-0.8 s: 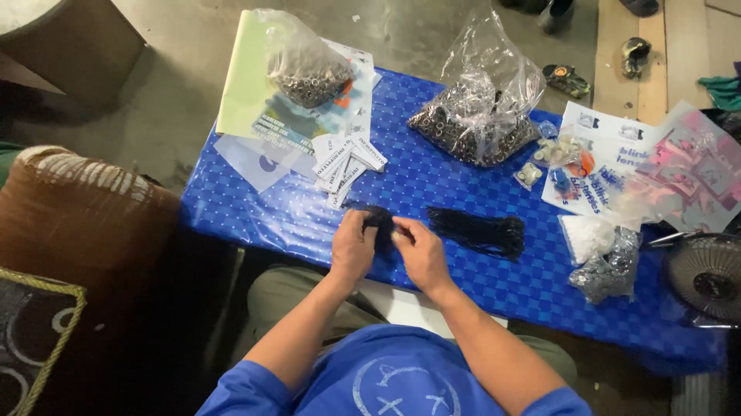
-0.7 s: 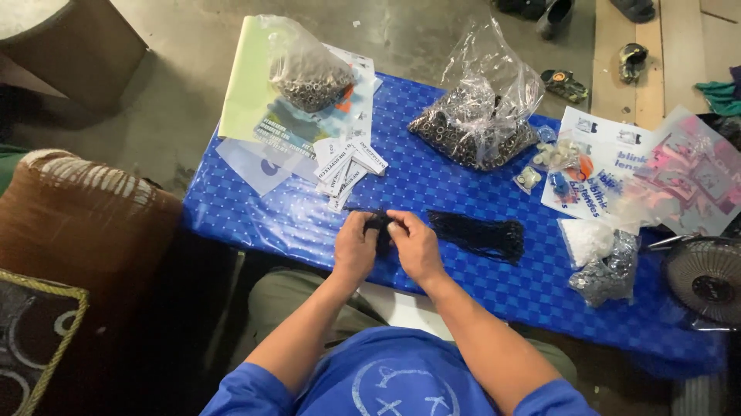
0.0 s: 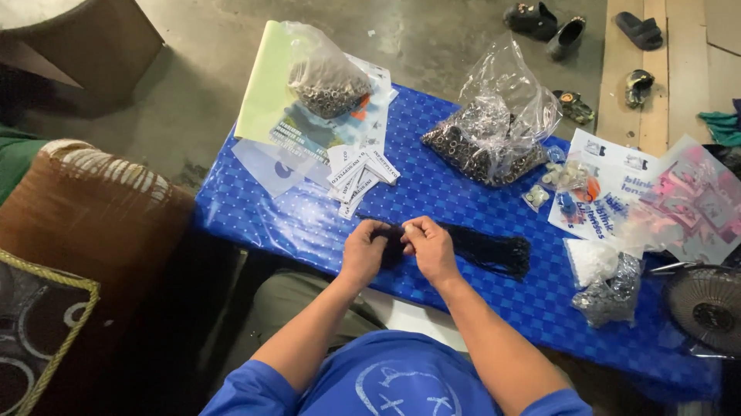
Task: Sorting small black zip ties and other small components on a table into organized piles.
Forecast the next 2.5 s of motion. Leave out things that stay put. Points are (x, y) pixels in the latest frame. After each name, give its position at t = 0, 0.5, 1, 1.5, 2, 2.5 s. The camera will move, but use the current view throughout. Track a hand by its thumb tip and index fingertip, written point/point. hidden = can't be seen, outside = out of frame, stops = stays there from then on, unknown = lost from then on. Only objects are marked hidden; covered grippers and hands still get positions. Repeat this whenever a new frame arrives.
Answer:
single thin black zip tie: hidden (405, 229) (419, 224) (455, 281) (465, 283) (471, 285)
left hand: (383, 239)/(388, 228) (379, 245)/(382, 234) (423, 245)/(423, 217) (416, 276)/(414, 273) (419, 274)/(420, 259) (432, 295)/(439, 274)
right hand: (409, 227)/(403, 229) (429, 218)/(424, 210) (422, 226)/(418, 220) (494, 298)/(494, 293) (509, 306)/(514, 295) (507, 313)/(508, 297)

